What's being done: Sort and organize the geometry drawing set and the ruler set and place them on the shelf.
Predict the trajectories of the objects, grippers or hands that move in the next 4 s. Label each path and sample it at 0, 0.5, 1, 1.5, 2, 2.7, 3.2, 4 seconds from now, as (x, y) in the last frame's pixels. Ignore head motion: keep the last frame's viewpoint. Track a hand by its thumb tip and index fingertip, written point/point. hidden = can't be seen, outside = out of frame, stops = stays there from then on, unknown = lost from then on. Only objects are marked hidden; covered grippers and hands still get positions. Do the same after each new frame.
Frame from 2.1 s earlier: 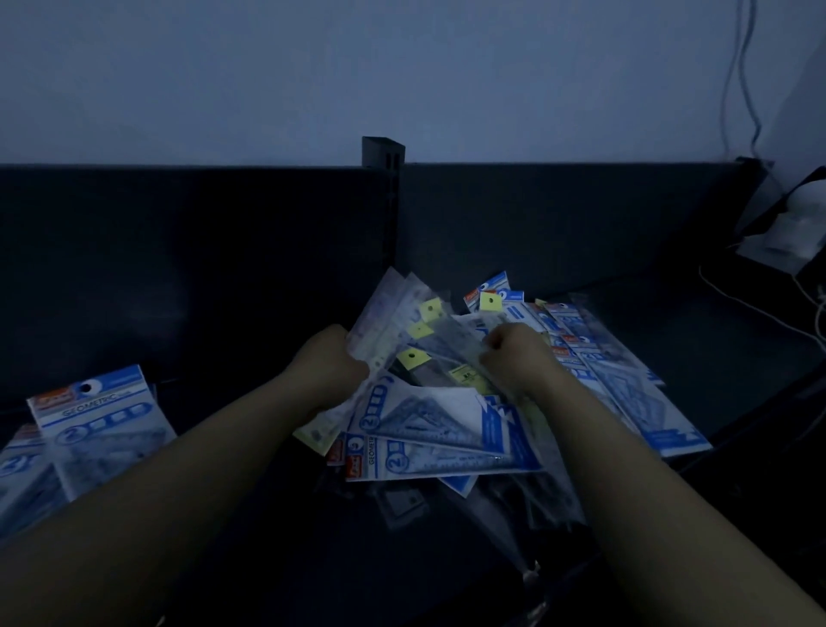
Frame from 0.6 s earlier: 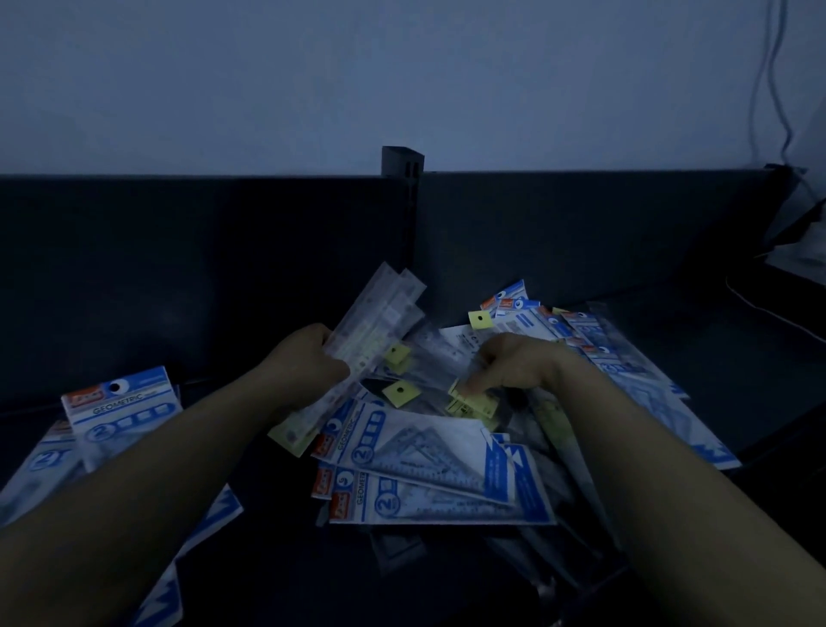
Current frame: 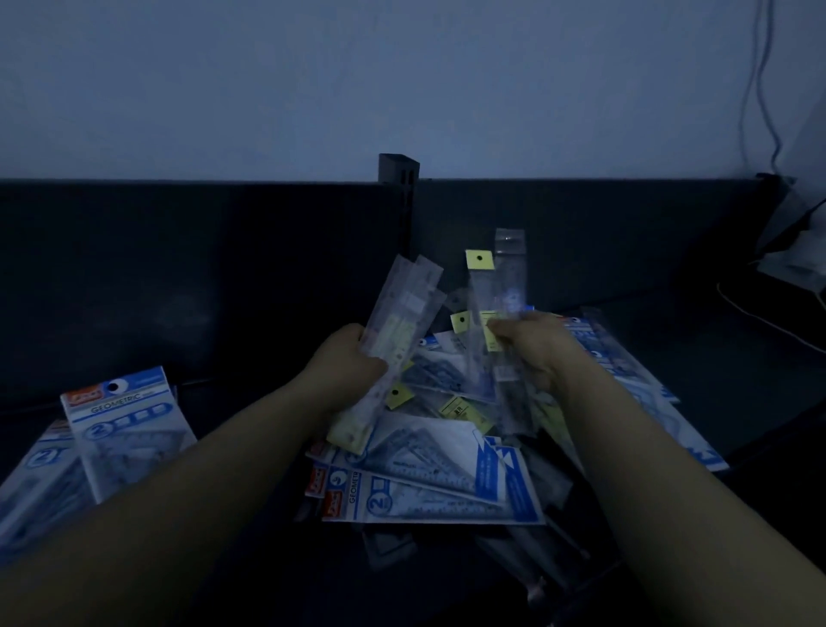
bunch of clear ruler packs with yellow labels: (388, 346) (415, 354) (181, 425) hidden hidden hidden hidden hidden
bunch of clear ruler packs with yellow labels: (498, 334) (469, 349) (281, 394) outside hidden hidden hidden hidden
left hand: (387, 357)/(385, 347) (417, 352)/(421, 345) (229, 401)/(227, 383) outside unknown
right hand: (485, 327)/(487, 330) (461, 342)/(458, 332) (289, 364)/(288, 364) outside unknown

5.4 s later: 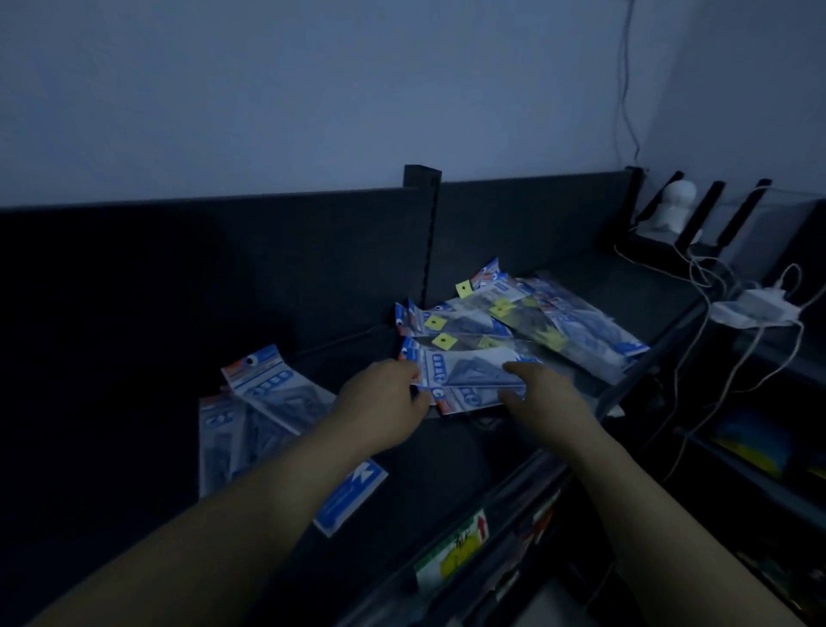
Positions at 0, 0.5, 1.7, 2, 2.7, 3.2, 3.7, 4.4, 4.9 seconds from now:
blue and white geometry set packs: (467, 367) (465, 352) (442, 356) (437, 360) (413, 354) (415, 345) (392, 329) (243, 446) (228, 448)
blue and white geometry set pack: (454, 322) (454, 322) (454, 322) (454, 322) (448, 324) (464, 298) (442, 278) (312, 419) (294, 412)
left hand: (431, 388)/(417, 378) (436, 376)/(419, 353) (387, 331)/(395, 344) (418, 339)/(408, 335) (386, 325)/(372, 322) (383, 316)/(376, 313) (359, 300)/(346, 300) (217, 401)/(178, 401) (388, 362)/(365, 343)
right hand: (498, 389)/(503, 362) (489, 365)/(496, 358) (488, 330)/(499, 341) (464, 334)/(464, 352) (463, 332)/(458, 308) (476, 288)/(480, 293) (459, 267)/(462, 269) (316, 409)/(316, 398) (479, 371)/(483, 341)

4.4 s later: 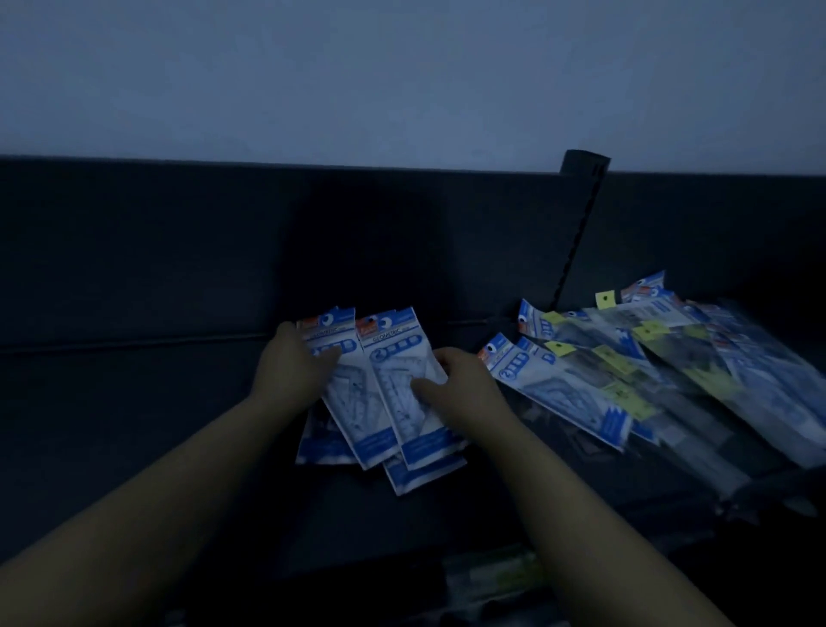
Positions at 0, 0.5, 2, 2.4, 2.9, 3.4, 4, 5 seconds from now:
pair of clear ruler packs with yellow tabs: (626, 394) (626, 394) (624, 325) (631, 323) (601, 326) (597, 328) (557, 334) hidden
clear ruler packs with yellow tabs: hidden hidden (629, 375) (655, 365) (616, 378) (628, 359) (552, 325) outside
left hand: (337, 346)/(310, 337) (494, 351)/(476, 328) (573, 337)/(570, 347) (571, 335)/(577, 347) (546, 338)/(553, 349) (540, 330)/(538, 344) (475, 324)/(475, 342) outside
right hand: (414, 377)/(418, 367) (600, 391)/(614, 359) (649, 395)/(651, 395) (702, 386)/(709, 399) (606, 392)/(620, 389) (626, 354)/(640, 366) (550, 310)/(575, 331) outside

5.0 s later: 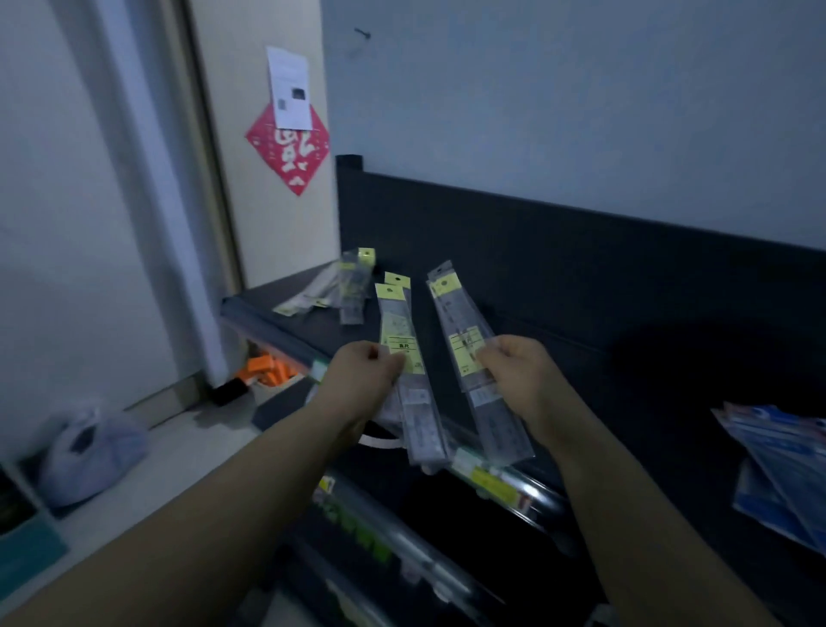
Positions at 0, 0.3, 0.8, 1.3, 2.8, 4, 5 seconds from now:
pair of clear ruler packs with yellow tabs: (407, 366) (333, 341) (326, 292) (332, 284) hidden hidden hidden
clear ruler packs with yellow tabs: (475, 362) (401, 338) (371, 292) (358, 292) hidden hidden hidden
left hand: (401, 353)/(397, 367) (327, 334)/(322, 349) (322, 283)/(315, 297) (332, 275)/(322, 277) (647, 406)/(656, 385) outside outside
right hand: (477, 351)/(468, 368) (404, 332)/(405, 347) (376, 288)/(374, 290) (366, 289)/(370, 295) (704, 446)/(728, 425) outside outside

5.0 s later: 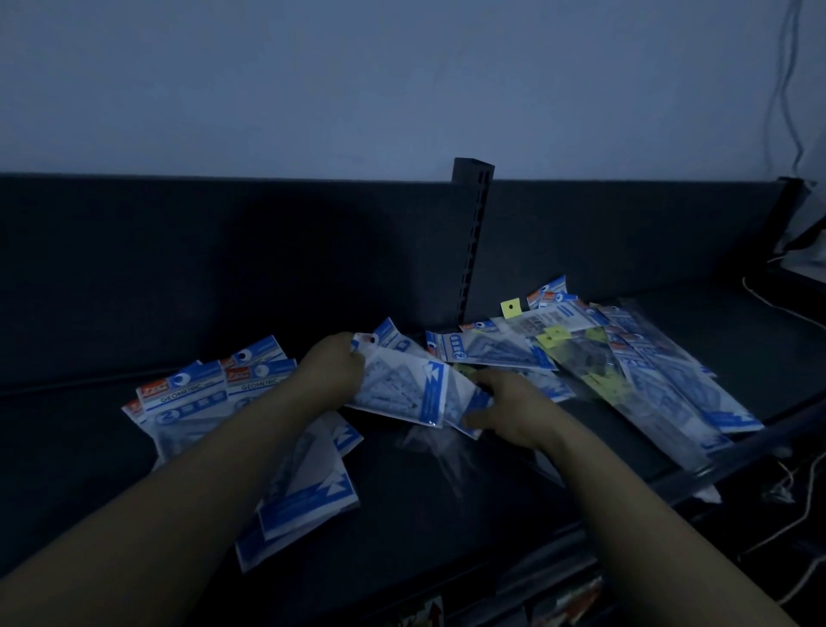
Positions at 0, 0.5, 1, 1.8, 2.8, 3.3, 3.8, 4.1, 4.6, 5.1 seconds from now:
blue and white geometry set pack: (391, 383) (294, 373) (242, 432) (212, 419) stops
blue and white geometry set pack: (445, 385) (367, 365) (286, 403) stops
clear plastic ruler packs: hidden hidden (399, 466) (460, 460) (394, 418) (440, 434) (467, 425) (471, 430) (467, 427) (404, 420)
clear plastic ruler packs: hidden (544, 429) (544, 429) (544, 418) (486, 379) (553, 389) (536, 421) (519, 421) (500, 417) (437, 393)
left hand: (355, 345)/(357, 344) (246, 336)/(262, 342) (241, 382)/(221, 318) (455, 436)/(406, 362) (398, 369)/(392, 355) (472, 428)/(450, 390) (480, 398)/(467, 402) (477, 418)/(469, 413) (463, 417)/(471, 408) (400, 389)/(392, 397)
right hand: (463, 417)/(458, 393) (391, 361)/(386, 362) (359, 402)/(359, 373) (519, 413)/(536, 432) (480, 382)/(491, 394) (551, 391)/(573, 405) (526, 419)/(540, 418) (505, 420)/(525, 411) (491, 407)/(496, 396) (418, 389)/(422, 385)

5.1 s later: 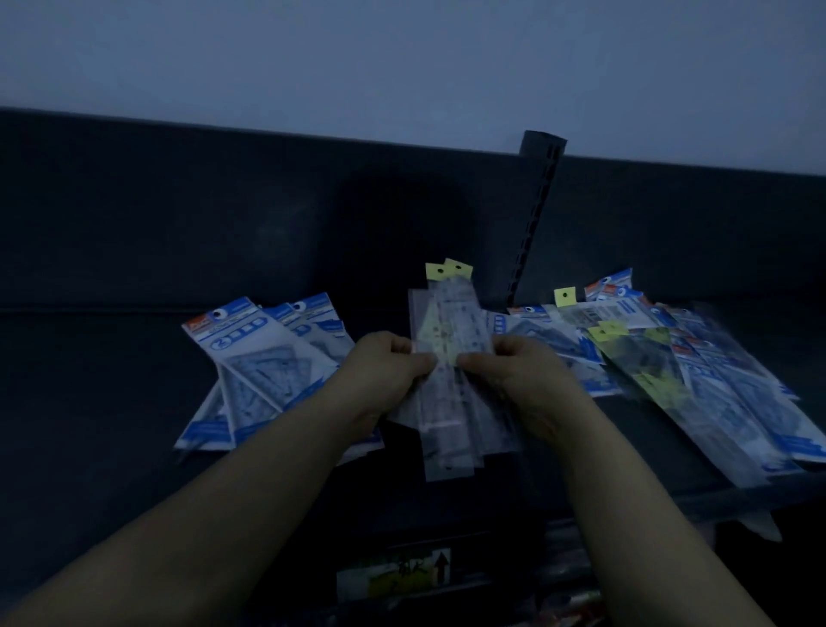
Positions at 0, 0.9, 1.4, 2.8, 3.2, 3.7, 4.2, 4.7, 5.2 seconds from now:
clear plastic ruler packs: (438, 384) outside outside outside outside outside hidden hidden hidden
clear plastic ruler packs: (472, 362) outside outside outside outside outside hidden hidden hidden
left hand: (437, 353)/(429, 361) outside outside outside outside outside (87, 432)/(130, 404) (352, 359)/(370, 334) (528, 361)/(524, 354)
right hand: (455, 356)/(459, 353) outside outside outside outside outside (153, 445)/(220, 385) (396, 406)/(440, 383) (618, 394)/(627, 385)

